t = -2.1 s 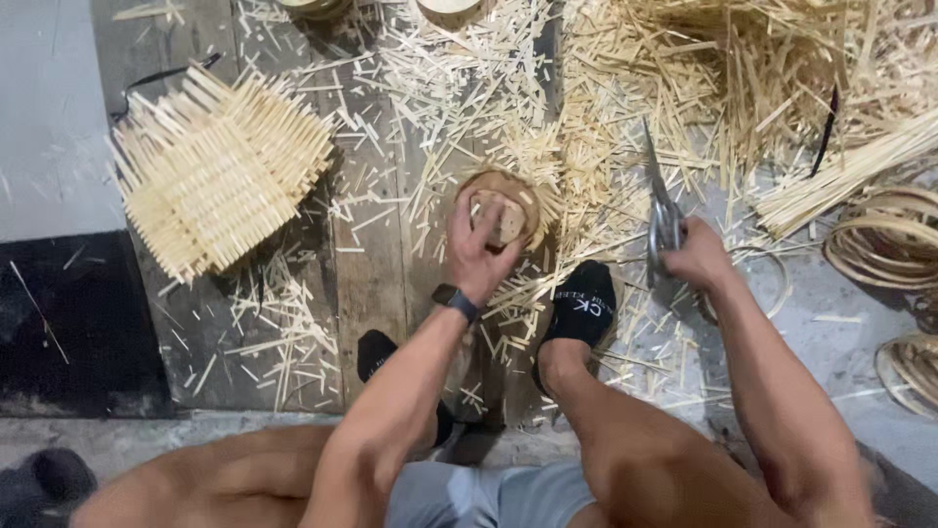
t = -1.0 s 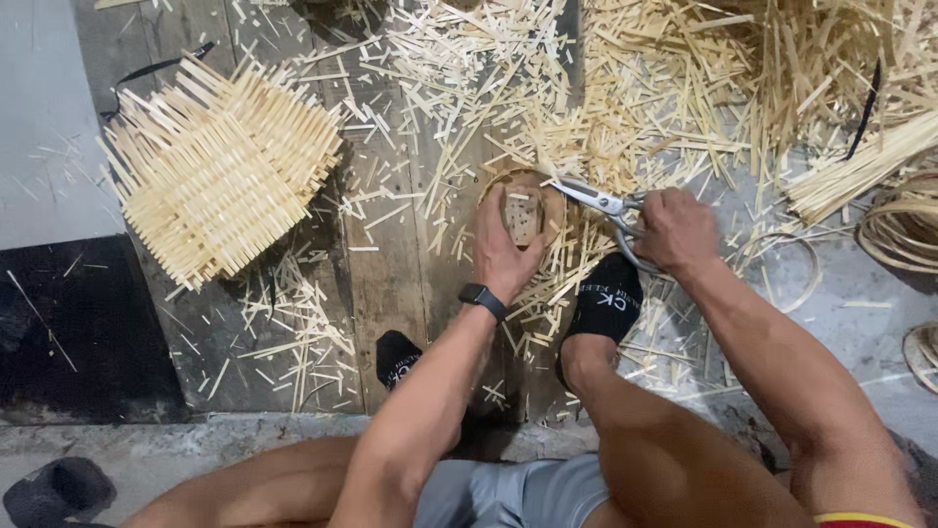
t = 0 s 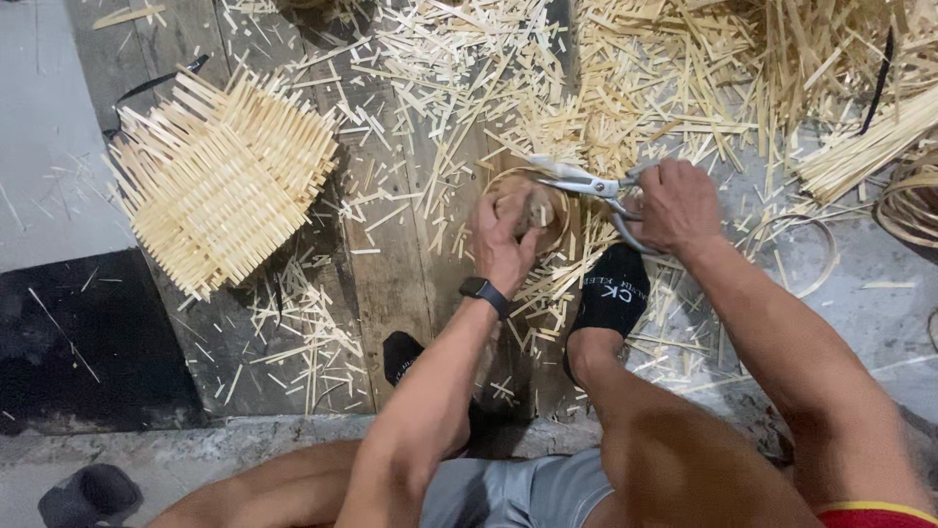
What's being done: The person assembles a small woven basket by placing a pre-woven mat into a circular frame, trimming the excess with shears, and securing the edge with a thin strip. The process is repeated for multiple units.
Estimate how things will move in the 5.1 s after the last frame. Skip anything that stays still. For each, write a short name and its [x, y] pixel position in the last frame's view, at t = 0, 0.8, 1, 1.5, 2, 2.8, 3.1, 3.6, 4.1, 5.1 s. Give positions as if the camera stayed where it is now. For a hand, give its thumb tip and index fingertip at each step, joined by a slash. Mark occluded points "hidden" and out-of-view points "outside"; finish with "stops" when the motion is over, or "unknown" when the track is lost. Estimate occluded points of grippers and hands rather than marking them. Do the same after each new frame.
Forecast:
metal shears: [605, 189] [606, 186] [597, 187] [597, 184] [597, 187] [607, 192] [626, 182] [711, 157] stops
small round woven basket: [526, 210] [521, 207] [529, 212] [528, 210] [527, 213] [540, 217] [538, 216] [541, 229] [547, 231] [547, 223]
round wooden mold with block handle: [529, 211] [525, 210] [533, 215] [532, 212] [533, 216] [544, 220] [540, 217] [540, 233] [544, 232] [564, 238]
left hand: [541, 236]/[534, 186] [546, 234]/[516, 189] [547, 237]/[531, 190] [536, 239]/[524, 190] [516, 240]/[538, 195] [540, 258]/[559, 227] [529, 257]/[555, 230] [519, 195]/[515, 184] [519, 190]/[522, 187] [520, 232]/[516, 220]
right hand: [629, 207]/[651, 187] [643, 201]/[653, 181] [614, 211]/[643, 179] [614, 208]/[647, 179] [616, 209]/[647, 186] [614, 214]/[653, 187] [636, 211]/[674, 197] [615, 212]/[620, 193] [581, 206]/[582, 210] [576, 225]/[566, 233]

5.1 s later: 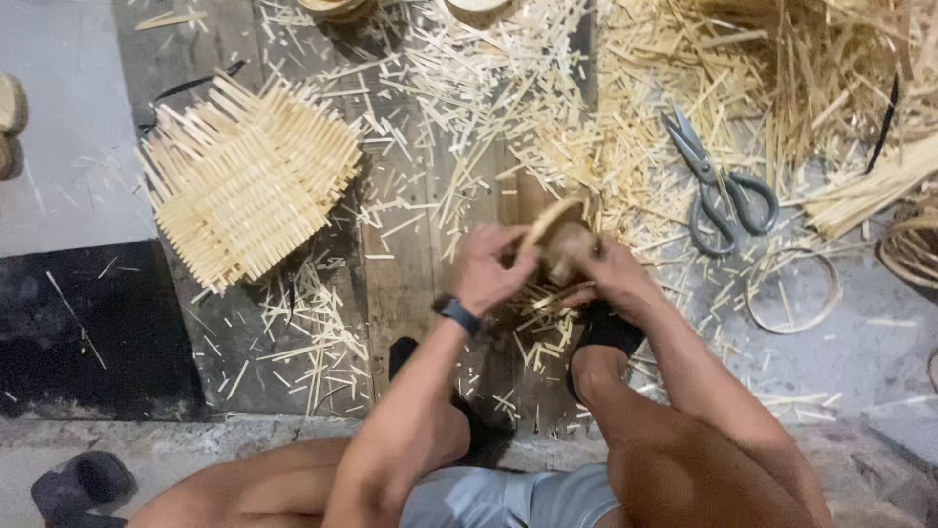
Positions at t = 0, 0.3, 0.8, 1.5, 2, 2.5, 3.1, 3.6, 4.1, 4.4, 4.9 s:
small round woven basket: [551, 235] [553, 226] [497, 205] hidden hidden hidden hidden hidden hidden hidden hidden
round wooden mold with block handle: [567, 249] [570, 238] [583, 239] [542, 228] [532, 219] [522, 222] hidden hidden hidden hidden hidden
square woven bamboo mat: [242, 210] [242, 210] [242, 210] [242, 210] [226, 210] [303, 115] [539, 217] [538, 221] [529, 214] [540, 215] [540, 215]
thin bamboo ring: [793, 290] [793, 290] [793, 290] [793, 290] [793, 290] [793, 290] [793, 290] [793, 290] [804, 272] [809, 250] [712, 391]
left hand: [524, 242]/[520, 231] [544, 204]/[548, 195] [471, 141]/[472, 166] [518, 231]/[527, 240] [320, 221]/[295, 181] [331, 189]/[335, 178] [477, 238]/[471, 228] [492, 237]/[478, 236] [481, 229]/[459, 211] [478, 200]/[450, 171] [619, 214]/[632, 243]
right hand: [580, 237]/[569, 246] [556, 247]/[561, 241] [604, 253]/[589, 234] [588, 231]/[565, 226] [579, 232]/[573, 239] [615, 210]/[588, 219] [584, 234]/[586, 219] [581, 241]/[582, 222] [726, 249]/[744, 244] [764, 269]/[771, 264] [675, 261]/[692, 238]

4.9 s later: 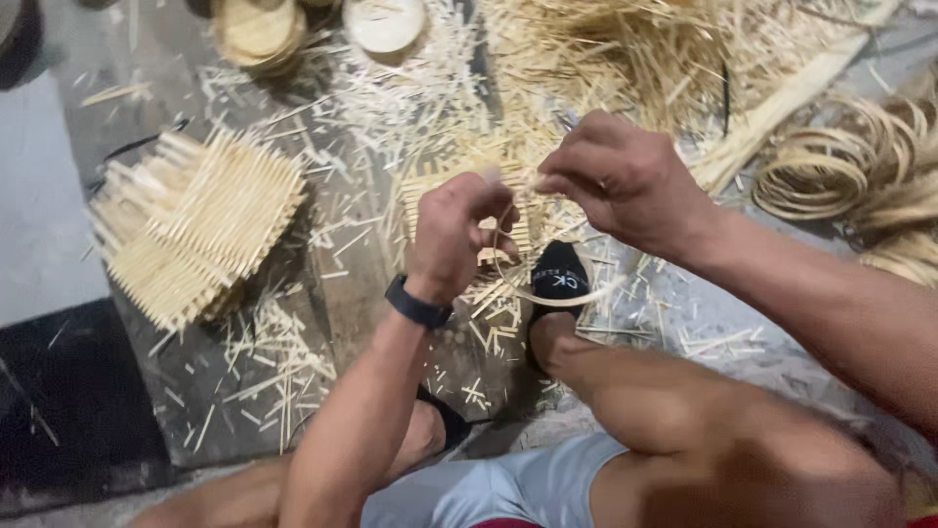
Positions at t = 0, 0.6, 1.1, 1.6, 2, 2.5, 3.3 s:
thin bamboo ring: [557, 243] [450, 307] [425, 261] [427, 225] [444, 224] stops
left hand: [490, 163]/[509, 191] [392, 169]/[429, 230] [410, 184]/[419, 193] [403, 182]/[406, 188] [418, 228]/[410, 222] stops
right hand: [537, 190]/[543, 171] [447, 217]/[443, 212] [498, 173]/[487, 202] [489, 195]/[490, 188] [492, 210]/[495, 201] stops

